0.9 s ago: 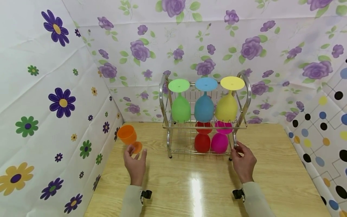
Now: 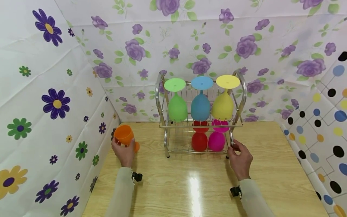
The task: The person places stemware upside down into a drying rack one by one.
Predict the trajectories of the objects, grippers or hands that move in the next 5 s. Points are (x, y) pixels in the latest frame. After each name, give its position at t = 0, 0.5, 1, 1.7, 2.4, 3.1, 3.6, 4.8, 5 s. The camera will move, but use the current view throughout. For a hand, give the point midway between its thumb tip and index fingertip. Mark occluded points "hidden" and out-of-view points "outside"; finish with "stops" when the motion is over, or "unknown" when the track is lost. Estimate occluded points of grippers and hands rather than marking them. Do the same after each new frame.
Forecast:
orange plastic wine glass: (125, 137) (128, 138) (132, 140) (141, 147) (171, 159) (188, 167) (194, 171) (196, 162) (193, 164)
left hand: (124, 136) (126, 137) (130, 140) (139, 147) (168, 157) (188, 165) (196, 171) (185, 163) (184, 161)
right hand: (228, 142) (228, 142) (227, 142) (229, 144) (218, 156) (206, 166) (201, 169) (211, 161) (209, 161)

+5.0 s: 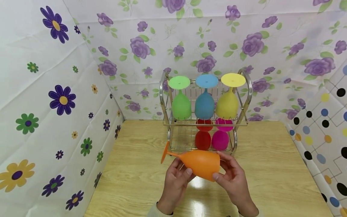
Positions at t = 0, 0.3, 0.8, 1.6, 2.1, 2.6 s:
orange plastic wine glass: (196, 163) (195, 163) (188, 157) (183, 151) (183, 146) (183, 143)
left hand: (188, 160) (188, 159) (183, 154) (181, 147) (182, 142) (183, 139)
right hand: (212, 160) (211, 160) (215, 157) (228, 146) (231, 143) (232, 140)

